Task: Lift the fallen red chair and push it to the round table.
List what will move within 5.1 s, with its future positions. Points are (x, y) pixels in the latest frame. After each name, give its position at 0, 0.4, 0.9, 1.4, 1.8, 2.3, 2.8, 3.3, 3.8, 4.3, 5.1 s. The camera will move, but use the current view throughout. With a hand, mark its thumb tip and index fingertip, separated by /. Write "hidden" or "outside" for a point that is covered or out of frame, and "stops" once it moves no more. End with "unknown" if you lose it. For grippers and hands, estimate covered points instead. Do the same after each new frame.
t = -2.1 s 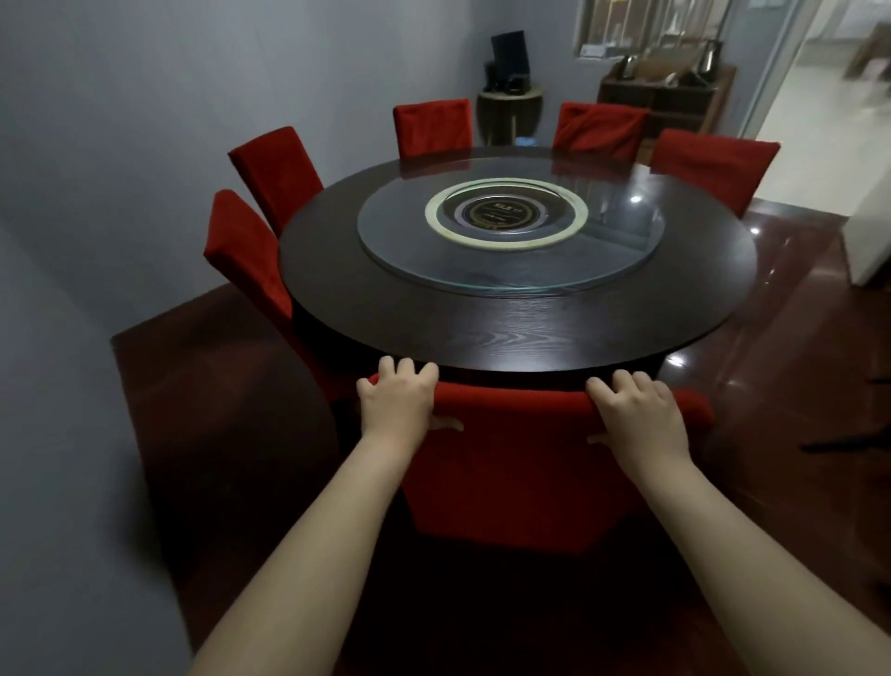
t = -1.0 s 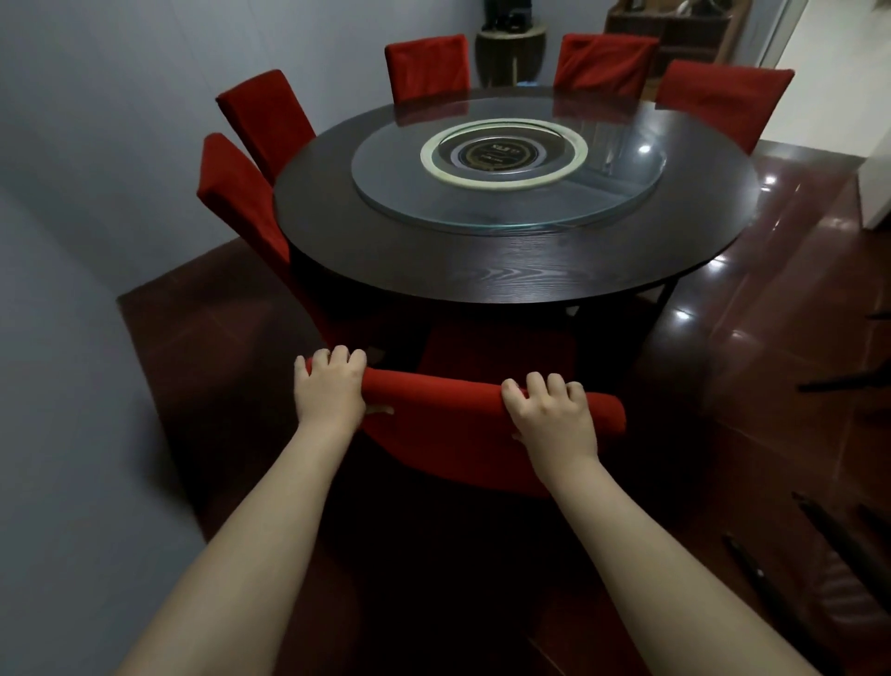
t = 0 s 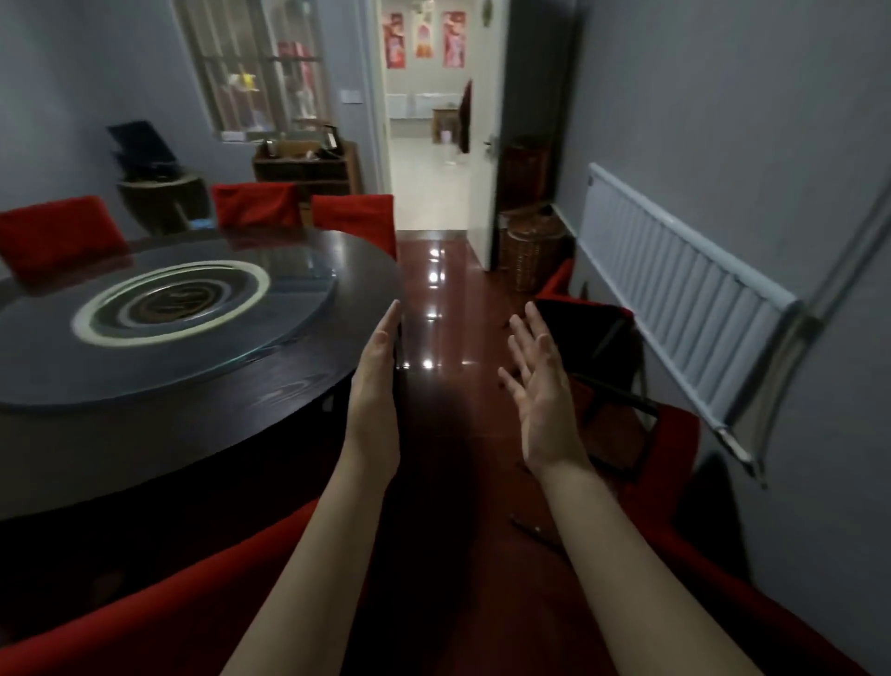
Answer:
red fabric-covered chair: (668, 523) (668, 523) (668, 523) (668, 523) (668, 523) (677, 550) (672, 532) (674, 492) (685, 455) (665, 434) (608, 391)
left hand: (382, 330)/(397, 302) (694, 356)/(700, 335) outside (840, 541)/(829, 523) outside/(851, 646) outside/(842, 653) (834, 658)/(826, 629) (811, 580)/(804, 553) (750, 460)/(746, 437) (718, 416)/(719, 368) (638, 347)/(640, 333)
right hand: (536, 328)/(523, 297) (863, 400)/(827, 378) outside outside outside/(880, 665) outside outside/(882, 667) (862, 621)/(856, 580) (817, 481)/(844, 440) (757, 425)/(760, 404) (693, 394)/(695, 358)

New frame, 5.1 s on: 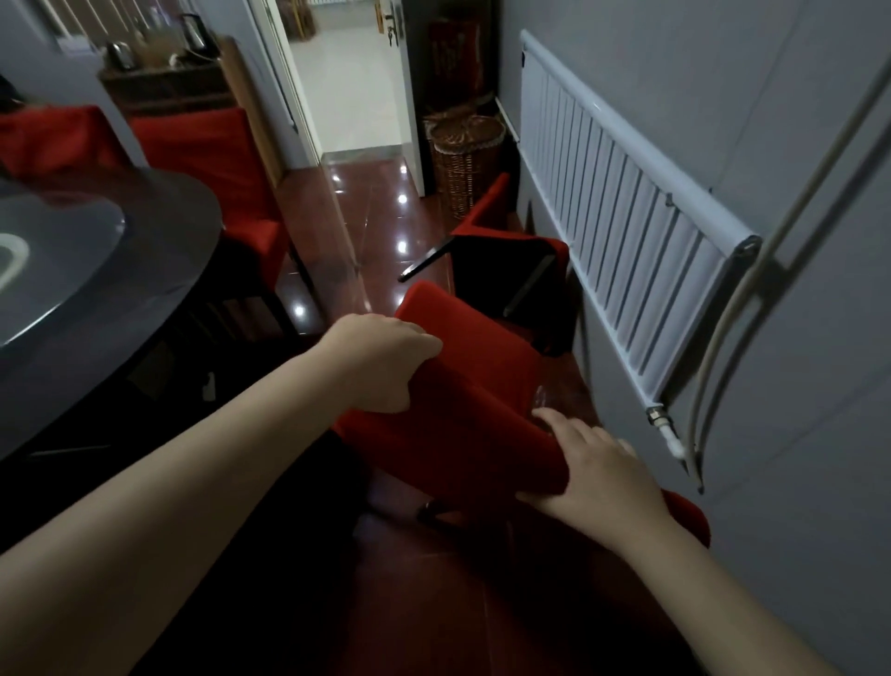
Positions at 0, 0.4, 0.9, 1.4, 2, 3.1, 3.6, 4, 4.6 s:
red fabric-covered chair: (459, 411) (413, 396) (396, 391) (373, 393) (349, 430) (285, 462) (285, 453) (258, 398) (212, 355)
left hand: (415, 395)/(426, 363) (275, 368)/(300, 324) (300, 375)/(292, 332) (271, 383)/(250, 366) (283, 447)/(258, 428) (167, 534)/(163, 496) (163, 490)/(147, 459) (122, 343)/(87, 300) (45, 227)/outside
right hand: (511, 484)/(535, 399) (473, 457)/(490, 411) (428, 444)/(459, 421) (409, 406)/(380, 359) (415, 387)/(367, 355) (301, 404)/(233, 357) (296, 392)/(259, 379) (242, 275)/(155, 224) (160, 204)/(71, 115)

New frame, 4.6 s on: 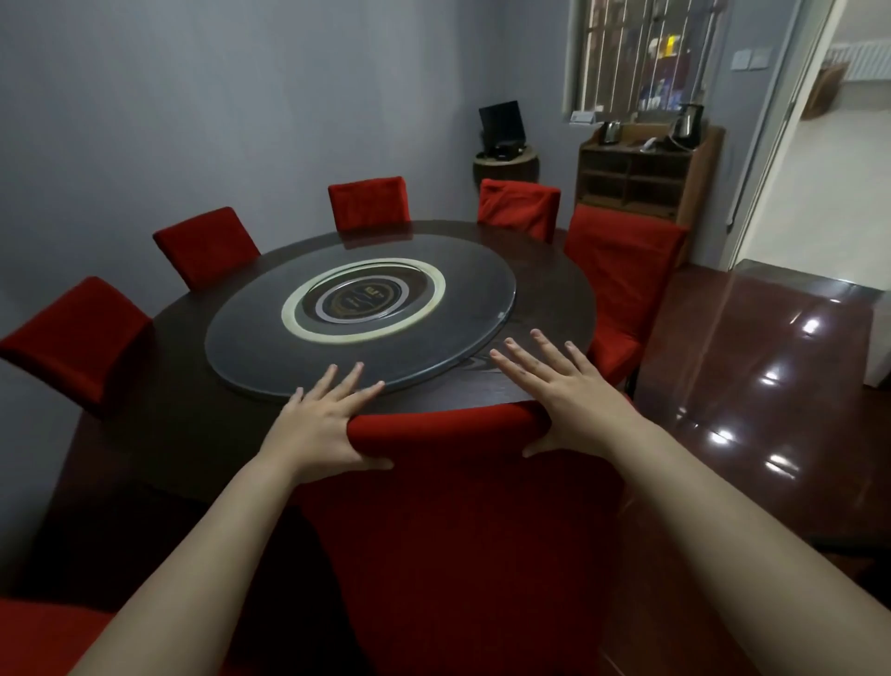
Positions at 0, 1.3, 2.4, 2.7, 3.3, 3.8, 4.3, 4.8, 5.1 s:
red fabric-covered chair: (473, 530) (447, 372) (451, 395) (445, 411) (440, 437) (474, 466) (465, 474) (436, 465) (435, 467)
left hand: (397, 465)/(385, 374) (401, 341)/(380, 333) (415, 387)/(394, 379) (405, 405)/(378, 393) (391, 454)/(360, 438) (416, 491)/(390, 474) (406, 512)/(386, 490) (384, 485)/(362, 474) (384, 487)/(361, 473)
right hand: (519, 452)/(500, 343) (491, 336)/(485, 311) (504, 361)/(496, 342) (498, 379)/(490, 358) (484, 416)/(475, 386) (526, 451)/(515, 432) (527, 483)/(511, 455) (504, 465)/(494, 441) (500, 471)/(496, 440)

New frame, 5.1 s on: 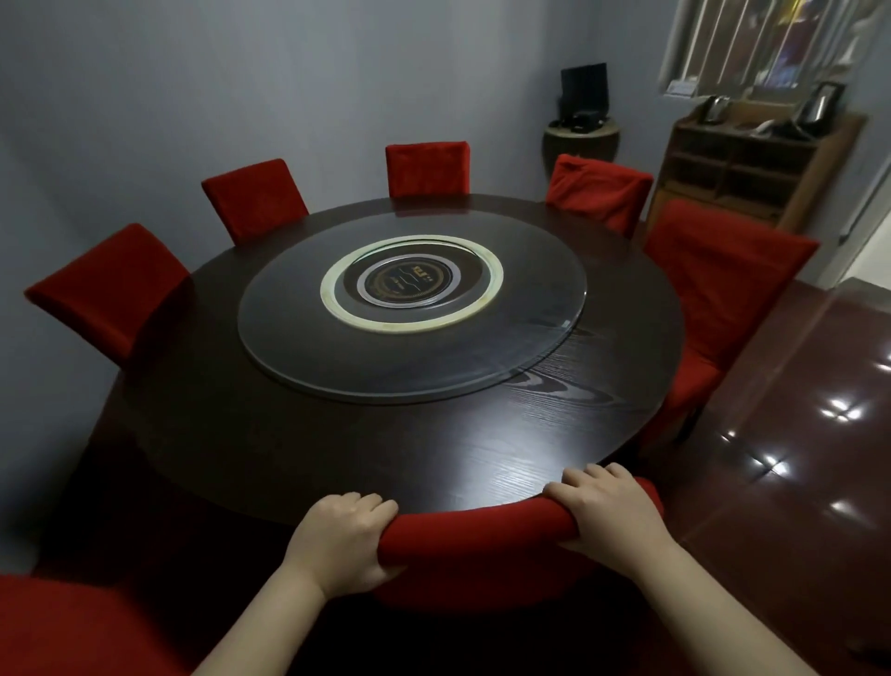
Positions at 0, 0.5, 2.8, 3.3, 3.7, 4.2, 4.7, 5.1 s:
red fabric-covered chair: (480, 555) (479, 609) hidden hidden hidden hidden hidden hidden
left hand: (412, 563)/(384, 535) (427, 437)/(459, 390) unknown
right hand: (562, 563)/(560, 518) (635, 444)/(614, 406) outside outside outside outside outside outside

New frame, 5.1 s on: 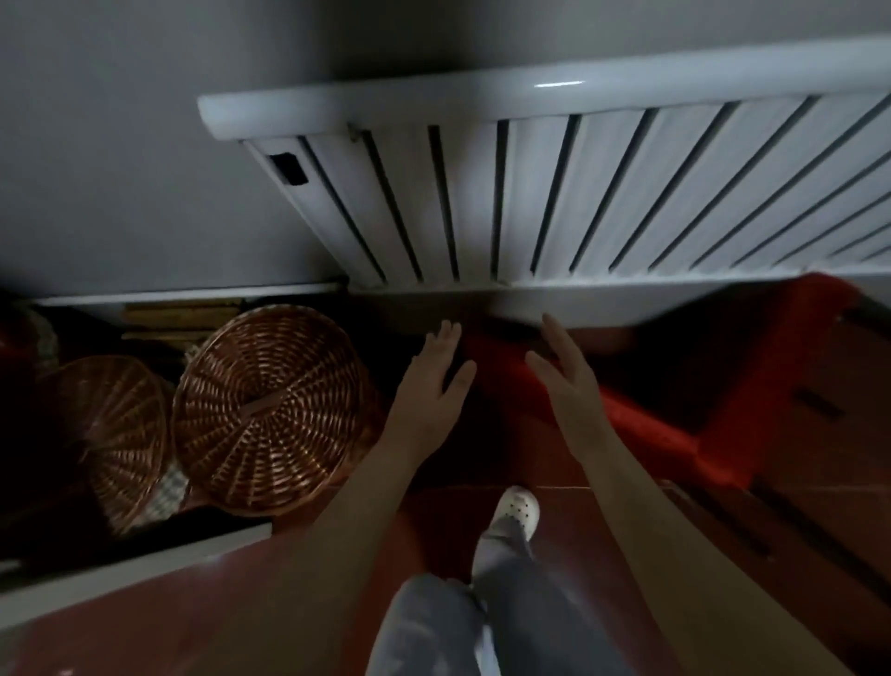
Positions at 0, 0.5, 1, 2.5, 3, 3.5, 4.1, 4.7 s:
red fabric-covered chair: (696, 425) (696, 425) (616, 420) outside outside outside outside outside
left hand: (471, 361)/(457, 318) (485, 363)/(485, 325) (488, 368)/(497, 321) (778, 493)/(857, 473) outside outside outside outside
right hand: (526, 358)/(542, 315) (504, 370)/(529, 331) (511, 379)/(534, 336) (798, 533)/(876, 453) outside outside outside outside

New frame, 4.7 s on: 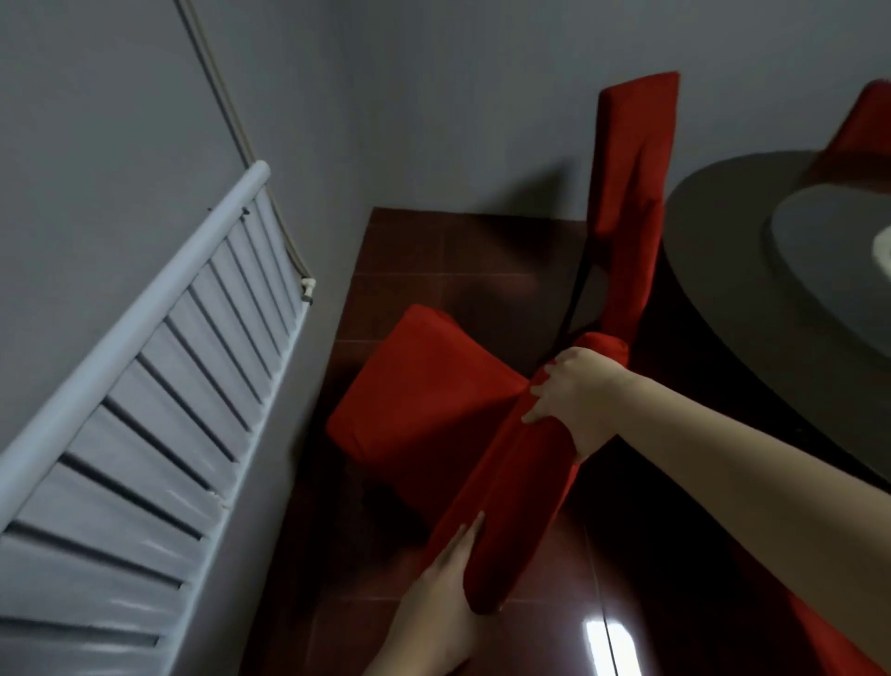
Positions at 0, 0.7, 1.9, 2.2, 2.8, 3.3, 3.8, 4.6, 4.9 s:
red fabric-covered chair: (480, 446) (512, 469) (473, 455) (445, 457) (430, 484) (424, 507) (411, 551) outside outside
left hand: (505, 604)/(487, 500) (507, 641)/(516, 536) (376, 541)/(416, 473) (354, 550)/(396, 485) (339, 605)/(385, 536) (325, 652)/(375, 575) outside/(348, 625) outside/(363, 657) (335, 662)/(404, 638)
right hand: (562, 460)/(512, 415) (602, 514)/(556, 448) (510, 517)/(513, 465) (485, 536)/(490, 475) (467, 608)/(478, 531) (454, 656)/(469, 571) outside/(445, 637) outside outside

